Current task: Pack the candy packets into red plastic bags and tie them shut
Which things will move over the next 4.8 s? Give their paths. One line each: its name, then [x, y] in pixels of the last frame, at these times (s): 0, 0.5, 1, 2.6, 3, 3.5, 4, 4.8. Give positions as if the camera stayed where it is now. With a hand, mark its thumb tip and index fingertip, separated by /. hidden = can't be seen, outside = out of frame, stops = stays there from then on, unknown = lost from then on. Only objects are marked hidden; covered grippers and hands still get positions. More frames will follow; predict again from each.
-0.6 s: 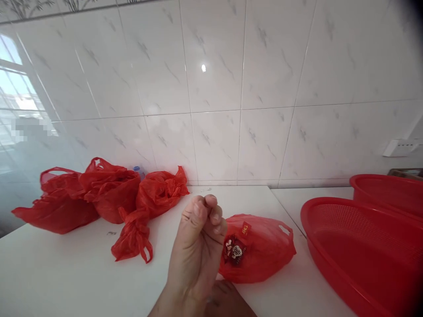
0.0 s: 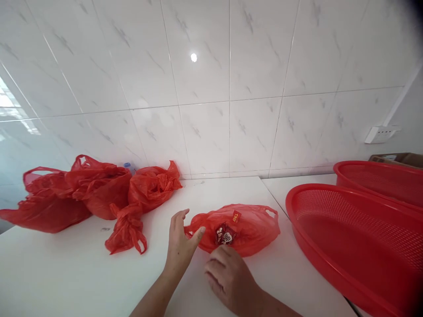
red plastic bag: [237, 229] [224, 236] [232, 220] [231, 241] [228, 245] [230, 260] [241, 261] [235, 262]
left hand: [201, 226]/[190, 211] [192, 226]/[186, 214] [186, 186]/[183, 179] [206, 214]/[220, 220] [209, 216]/[210, 221] [226, 225]/[224, 228] [238, 244]/[232, 218] [227, 227]/[223, 232]
right hand: [208, 271]/[207, 275] [255, 224]/[265, 208] [274, 209]/[264, 201] [263, 212]/[258, 215] [256, 218]/[248, 222] [229, 240]/[226, 223] [239, 227]/[243, 239] [236, 241]/[235, 225]

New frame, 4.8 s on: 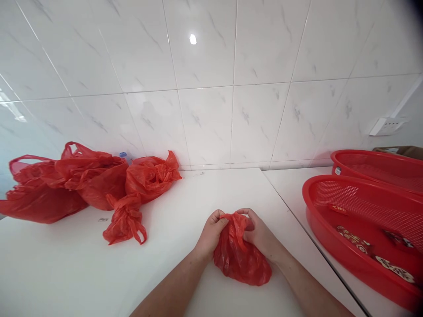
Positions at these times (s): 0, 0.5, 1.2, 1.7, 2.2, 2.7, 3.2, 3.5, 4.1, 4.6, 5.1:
red plastic bag: [241, 254] [243, 256] [240, 240] [229, 221] [233, 224] [184, 203] [148, 209] [134, 212] [127, 218] stops
small knotted red plastic bag: [125, 220] [125, 220] [125, 220] [125, 220] [125, 220] [125, 220] [105, 232] [81, 245] [85, 240] stops
left hand: [229, 218]/[225, 223] [242, 231]/[234, 232] [225, 222]/[224, 227] [202, 205]/[200, 209] [236, 233]/[227, 204] [177, 207]/[180, 197] [142, 214]/[137, 206] [132, 216]/[117, 209] [189, 213]/[192, 204] [195, 212]/[191, 201] unknown
right hand: [238, 233]/[237, 217] [244, 229]/[245, 229] [260, 209]/[252, 204] [260, 206]/[261, 212] [246, 221]/[244, 219] [245, 224]/[242, 221] [245, 223]/[243, 221] [245, 222]/[242, 221] [246, 222]/[242, 221] [245, 214]/[256, 202] [235, 232]/[242, 211]

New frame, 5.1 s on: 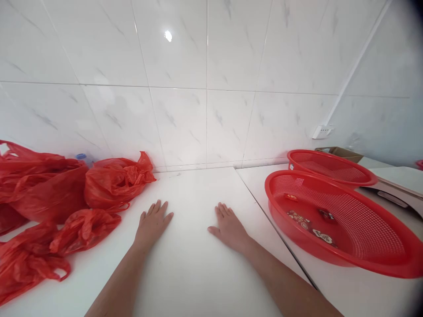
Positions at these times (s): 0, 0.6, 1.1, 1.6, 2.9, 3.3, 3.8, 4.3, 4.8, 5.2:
red bag stuffed with plastic bags: [116, 182] [116, 182] [116, 182] [117, 182] [130, 180] [142, 179] [139, 179] [125, 179] stops
red plastic bag: hidden hidden [141, 168] [143, 168] [161, 174] [170, 179] [176, 187] [201, 185] [184, 200] [184, 206]
right hand: [210, 227]/[217, 208] [211, 253]/[211, 228] [198, 232]/[203, 214] [199, 232]/[204, 214] [194, 220]/[195, 204] [171, 199]/[172, 181] [174, 194]/[180, 197] [219, 185]/[213, 185] [202, 221]/[194, 222] [210, 209]/[208, 198]

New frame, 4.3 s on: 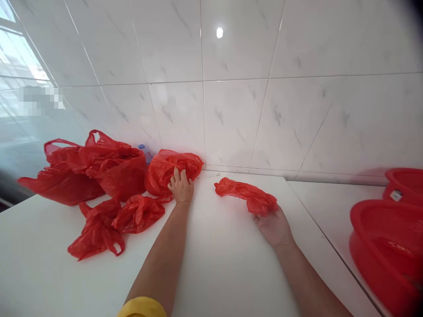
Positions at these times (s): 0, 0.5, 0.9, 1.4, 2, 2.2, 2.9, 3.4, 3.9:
red plastic bag: [248, 195] [228, 210] [226, 214] [221, 239] [236, 211] [240, 209] [249, 222] [261, 226] [267, 218]
left hand: [189, 180]/[185, 171] [208, 200]/[199, 188] [206, 204]/[205, 202] [210, 202]/[210, 208] [206, 201]/[209, 199] [207, 202]/[209, 200] [220, 207]/[218, 209] [235, 220]/[230, 224] [223, 214]/[219, 202]
right hand: [272, 200]/[263, 197] [247, 240]/[236, 237] [258, 228]/[255, 213] [232, 246]/[235, 222] [274, 224]/[271, 217] [280, 222]/[280, 215] [290, 227]/[287, 217] [260, 233]/[255, 220] [272, 234]/[270, 220]

